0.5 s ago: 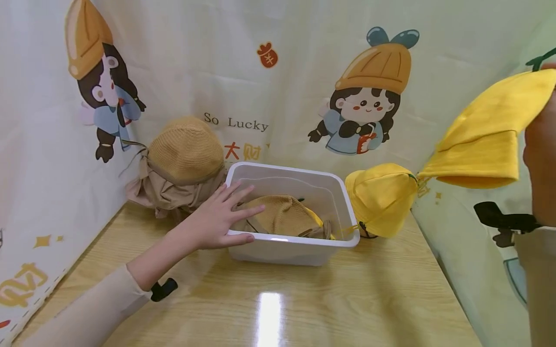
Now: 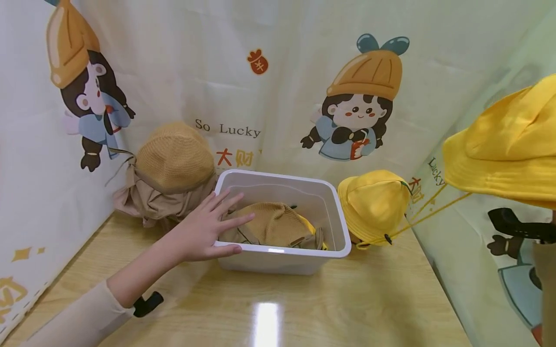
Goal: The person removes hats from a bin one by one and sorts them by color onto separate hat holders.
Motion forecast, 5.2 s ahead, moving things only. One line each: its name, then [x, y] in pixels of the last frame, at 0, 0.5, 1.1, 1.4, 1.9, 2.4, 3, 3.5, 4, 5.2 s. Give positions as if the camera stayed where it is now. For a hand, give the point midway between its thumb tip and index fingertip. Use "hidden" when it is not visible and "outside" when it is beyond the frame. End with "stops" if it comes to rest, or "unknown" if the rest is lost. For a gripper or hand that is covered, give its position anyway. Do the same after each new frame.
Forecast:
yellow bucket hat with green sprout: hidden [459, 150] [415, 157] [406, 168] [398, 171] [391, 175] [383, 181] [382, 183] [383, 180] [384, 193]

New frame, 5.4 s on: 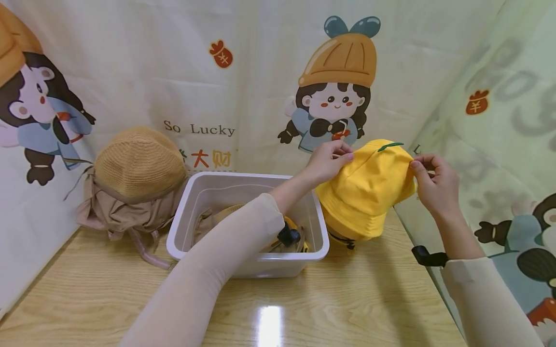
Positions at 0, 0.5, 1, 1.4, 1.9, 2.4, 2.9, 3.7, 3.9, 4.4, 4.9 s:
yellow bucket hat with green sprout: [367, 186] [364, 191] [362, 196] [358, 198] stops
left hand: [356, 154] [351, 161] [381, 177] [376, 198] [373, 195] [361, 191] [361, 193] [358, 195] [358, 197] [356, 199] [347, 177]
right hand: [417, 162] [408, 172] [395, 155] [382, 156] [382, 164] [364, 188] [366, 191] [371, 173] [372, 184] [362, 196] [360, 194]

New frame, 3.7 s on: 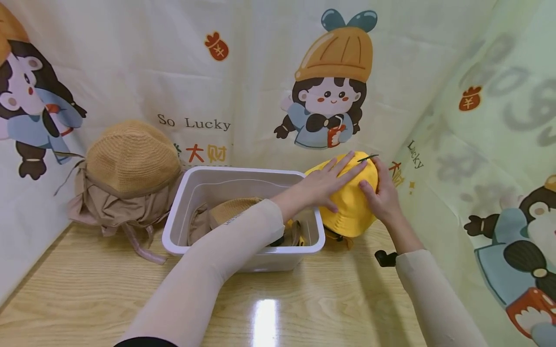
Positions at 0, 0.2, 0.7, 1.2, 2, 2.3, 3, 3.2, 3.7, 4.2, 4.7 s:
tan straw hat with fabric brim: [231, 209] [231, 209] [231, 209] [231, 209] [231, 209] [231, 209] [231, 209] [248, 225] [252, 226] [251, 225] [251, 221]
left hand: [353, 190] [353, 191] [352, 194] [343, 171] [270, 174] [264, 185] [268, 206] [266, 210] [251, 225] [250, 218] [258, 203]
right hand: [367, 168] [367, 179] [358, 190] [356, 188] [308, 202] [296, 216] [292, 222] stops

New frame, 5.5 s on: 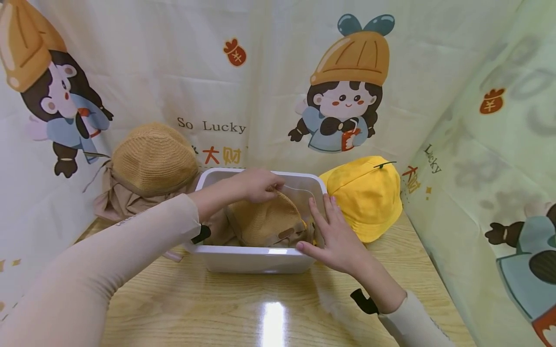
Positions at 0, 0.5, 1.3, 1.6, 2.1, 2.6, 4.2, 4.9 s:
tan straw hat with fabric brim: [265, 219] [269, 209] [268, 191] [265, 180] [251, 181] [230, 172] [118, 122] [114, 144]
left hand: [275, 194] [280, 177] [284, 146] [274, 129] [254, 118] [229, 101] [72, 13] [78, 64]

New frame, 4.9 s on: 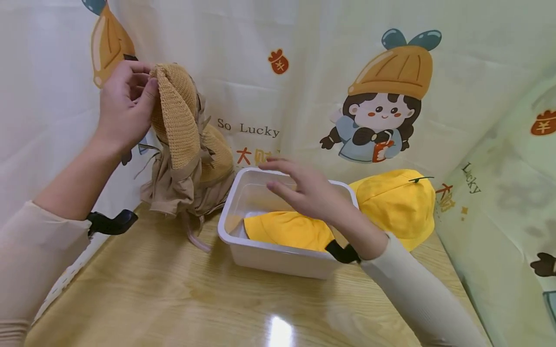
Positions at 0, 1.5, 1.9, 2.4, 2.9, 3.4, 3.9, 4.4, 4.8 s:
tan straw hat with fabric brim: [176, 140] [185, 148] [184, 143] [182, 145] [186, 146] [188, 154] stops
left hand: [155, 70] [177, 92] [161, 83] [157, 79] [162, 82] [165, 98] [166, 105] [196, 121] [200, 124]
right hand: [263, 175] [193, 95] [203, 84] [210, 85] [214, 86] [212, 101] [209, 108] [203, 103] [196, 105]

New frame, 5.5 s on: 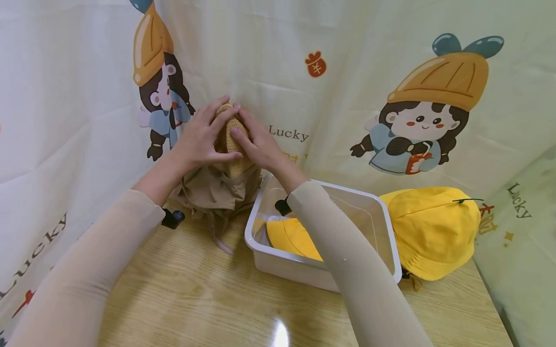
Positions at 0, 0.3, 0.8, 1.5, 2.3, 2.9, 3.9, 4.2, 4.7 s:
left hand: [237, 130] [239, 135] [239, 137] [230, 144] [224, 148] [223, 149] [217, 147] [217, 148] [215, 152]
right hand: [230, 114] [232, 118] [232, 123] [234, 122] [234, 122] [234, 124] [228, 115] [213, 117] [212, 122]

